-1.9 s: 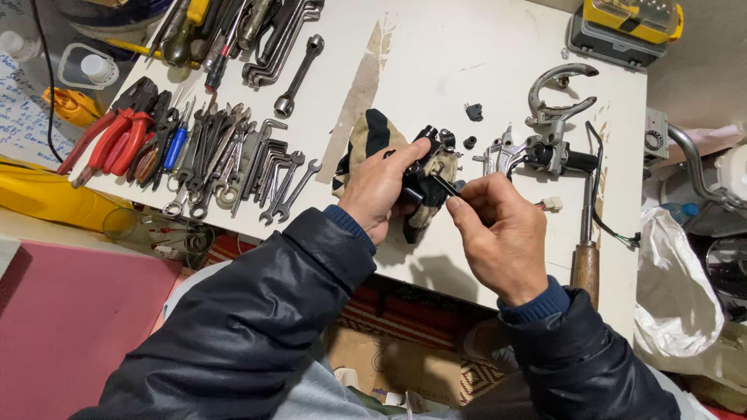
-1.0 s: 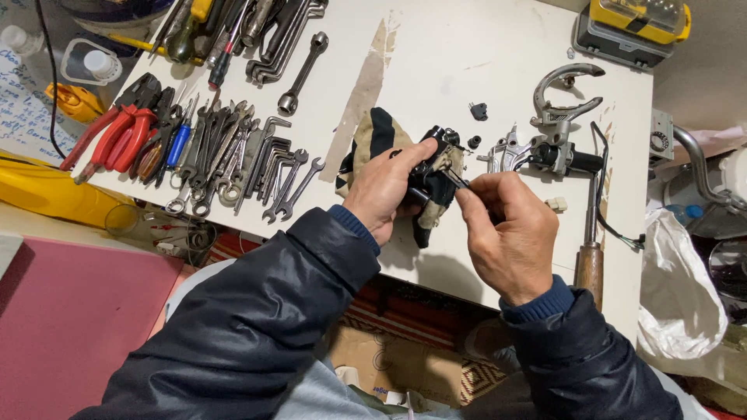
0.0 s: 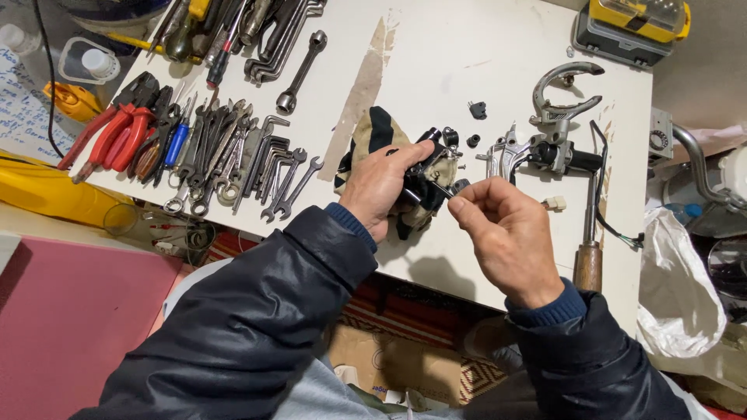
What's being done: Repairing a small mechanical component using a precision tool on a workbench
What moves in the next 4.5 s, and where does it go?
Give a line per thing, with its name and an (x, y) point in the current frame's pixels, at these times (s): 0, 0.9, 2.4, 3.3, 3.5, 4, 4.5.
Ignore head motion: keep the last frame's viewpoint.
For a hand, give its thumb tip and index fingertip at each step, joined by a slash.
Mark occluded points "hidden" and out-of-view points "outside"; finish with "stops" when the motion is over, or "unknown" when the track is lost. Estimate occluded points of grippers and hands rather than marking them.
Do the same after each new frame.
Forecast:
metal tweezers: (449, 195) (454, 199) (467, 194) (460, 189) (454, 193) (453, 196) (458, 192)
left hand: (431, 143)/(424, 157) (444, 144)/(434, 162) (430, 121)/(424, 143) (448, 145)/(438, 163) (440, 140)/(434, 158) stops
right hand: (458, 200)/(457, 205) (464, 205)/(466, 210) (476, 198)/(475, 201) (470, 194)/(469, 197) (462, 198)/(463, 203) (463, 200)/(464, 205) (466, 195)/(467, 200)

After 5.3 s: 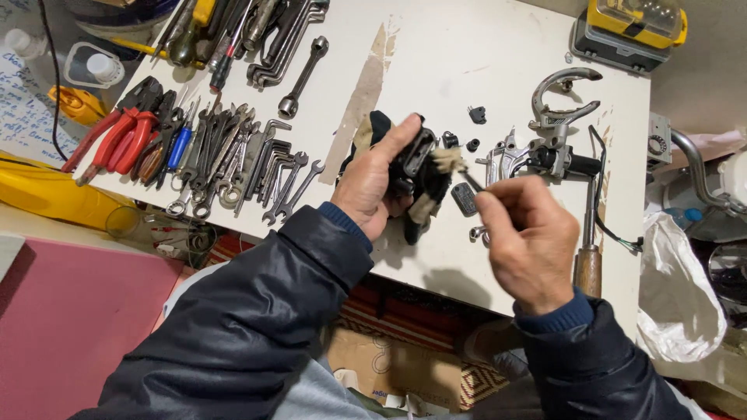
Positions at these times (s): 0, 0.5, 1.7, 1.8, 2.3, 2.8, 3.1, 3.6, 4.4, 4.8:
black brake master cylinder: (410, 160) (405, 155) (406, 161) (409, 162) (403, 157) (410, 165) (405, 160) (415, 167) stops
metal tweezers: (475, 186) (481, 177) (448, 198) (450, 196) (458, 194) (456, 193) (461, 189) (457, 194) (465, 186) (446, 203)
black and beige striped cloth: (416, 184) (428, 178) (416, 182) (417, 181) (417, 180) (414, 183) (413, 181) (407, 178) (394, 170) (392, 168)
left hand: (422, 119)/(417, 145) (418, 128)/(415, 151) (407, 123)/(416, 145) (409, 124)/(418, 150) (401, 121)/(414, 140) (414, 130)/(419, 150) (409, 123)/(416, 141) (423, 125)/(422, 149) (425, 133)/(428, 157) (416, 134)/(424, 157)
right hand: (482, 192)/(483, 190) (487, 185)/(491, 188) (456, 205)/(459, 207) (460, 204)/(463, 205) (466, 204)/(472, 200) (466, 202)/(470, 201) (470, 204)/(477, 198) (466, 202)/(467, 204) (472, 191)/(476, 192) (454, 213)/(456, 213)

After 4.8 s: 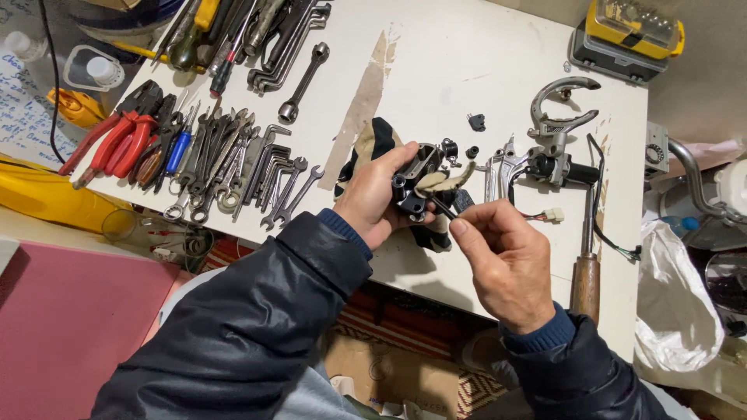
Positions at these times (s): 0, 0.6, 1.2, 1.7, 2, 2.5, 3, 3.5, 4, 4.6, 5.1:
left hand: (419, 143)/(426, 166) (419, 138)/(416, 147) (421, 136)/(423, 145) (416, 142)/(434, 164) (445, 158)/(443, 171) (438, 183)/(436, 173) (441, 182)/(438, 174) (436, 137)/(432, 149) (433, 135)/(431, 148) (424, 129)/(424, 136) (426, 138)/(440, 165)
right hand: (456, 222)/(458, 222) (451, 217)/(449, 217) (454, 221)/(456, 223) (469, 222)/(478, 217) (458, 225)/(459, 225) (470, 227)/(476, 224) (469, 220)/(475, 217) (460, 225)/(458, 227) (462, 224)/(460, 230) (465, 225)/(462, 230) (473, 220)/(473, 225)

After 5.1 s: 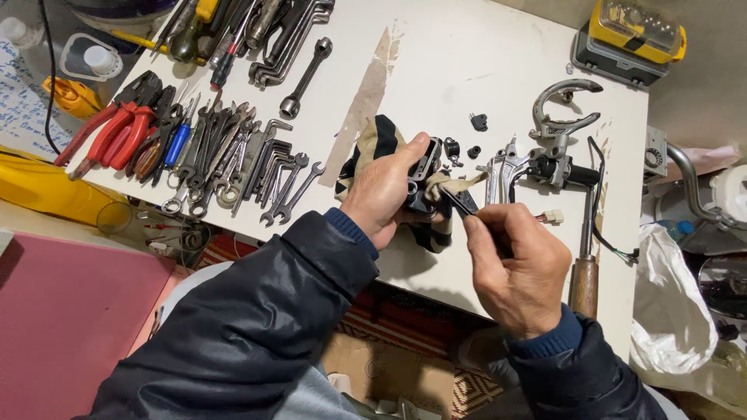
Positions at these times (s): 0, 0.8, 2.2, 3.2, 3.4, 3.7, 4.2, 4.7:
black brake master cylinder: (423, 176) (425, 178) (425, 158) (428, 161) (431, 164) (432, 164) (437, 166) (441, 170)
metal tweezers: (462, 205) (451, 215) (460, 205) (479, 198) (478, 195) (478, 196) (479, 195) (482, 189)
black and beige striped cloth: (394, 174) (392, 170) (413, 188) stops
left hand: (431, 134)/(443, 162) (432, 140)/(427, 144) (427, 130)/(415, 146) (439, 152)/(427, 154) (447, 158)/(430, 156) (450, 159)/(429, 158) (454, 164)/(429, 159) (445, 152)/(433, 157)
right hand: (477, 218)/(476, 223) (461, 222)/(462, 227) (471, 215)/(474, 218) (487, 207)/(492, 210) (487, 206)/(491, 209) (486, 205)/(490, 210) (487, 203)/(492, 207) (490, 198)/(491, 201)

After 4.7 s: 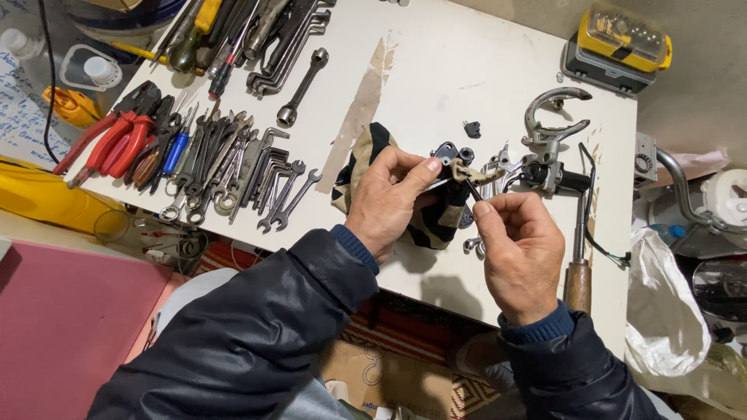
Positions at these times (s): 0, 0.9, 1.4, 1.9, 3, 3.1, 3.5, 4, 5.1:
black brake master cylinder: (435, 175) (432, 170) (431, 178) (426, 178) (434, 172) (435, 171) (429, 170) (428, 170) (418, 162)
metal tweezers: (475, 194) (467, 202) (461, 206) (458, 207) (470, 196) (470, 197) (461, 209) (462, 206) (489, 196)
black and beige striped cloth: (407, 194) (391, 178) (389, 173) (389, 172) (395, 174) (395, 174) (398, 175) (399, 177) (419, 193)
left hand: (439, 157)/(427, 163) (427, 154)/(427, 166) (429, 158)/(434, 157) (425, 157)/(434, 160) (430, 156)/(436, 151) (431, 156)/(438, 149) (426, 154)/(428, 144) (427, 157)/(428, 146) (413, 144)/(420, 150)
right hand: (483, 202)/(484, 205) (474, 212)/(476, 215) (470, 217)/(473, 220) (468, 218)/(471, 223) (480, 208)/(482, 215) (479, 207)/(481, 215) (471, 221)/(473, 228) (472, 216)/(473, 224) (498, 204)/(501, 206)

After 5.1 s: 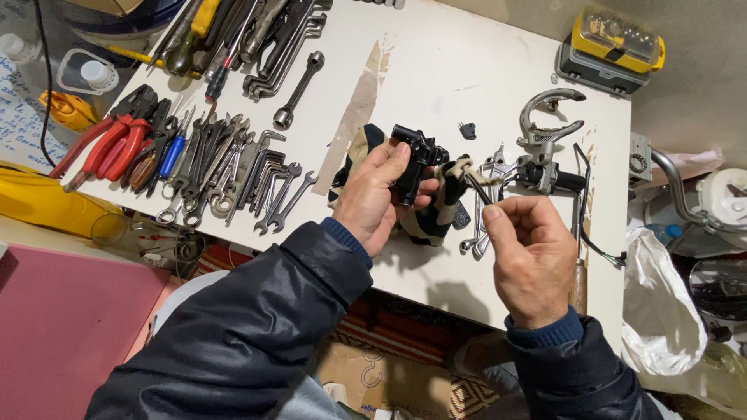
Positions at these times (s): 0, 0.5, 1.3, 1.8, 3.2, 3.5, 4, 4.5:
black brake master cylinder: (412, 162) (420, 170) (419, 167) (425, 172) (455, 173) (462, 168) (470, 168) (475, 172)
metal tweezers: (482, 195) (467, 193) (479, 191) (475, 195) (503, 191) (521, 184) (512, 178) (512, 182)
black and beige striped cloth: (413, 192) (402, 190) (406, 189) (409, 194) (424, 186) (424, 178) (421, 167) (428, 165)
left hand: (406, 144)/(414, 150) (428, 159)/(423, 145) (423, 158)/(425, 143) (435, 175)/(432, 143) (452, 171)/(455, 149) (455, 161)/(457, 137) (473, 174)/(472, 131) (473, 178)/(477, 131)
right hand: (491, 204)/(494, 206) (476, 200)/(475, 207) (487, 202)/(491, 203) (484, 205)/(487, 206) (516, 200)/(519, 201) (533, 195)/(534, 196) (521, 187)/(523, 191) (524, 193)/(525, 196)

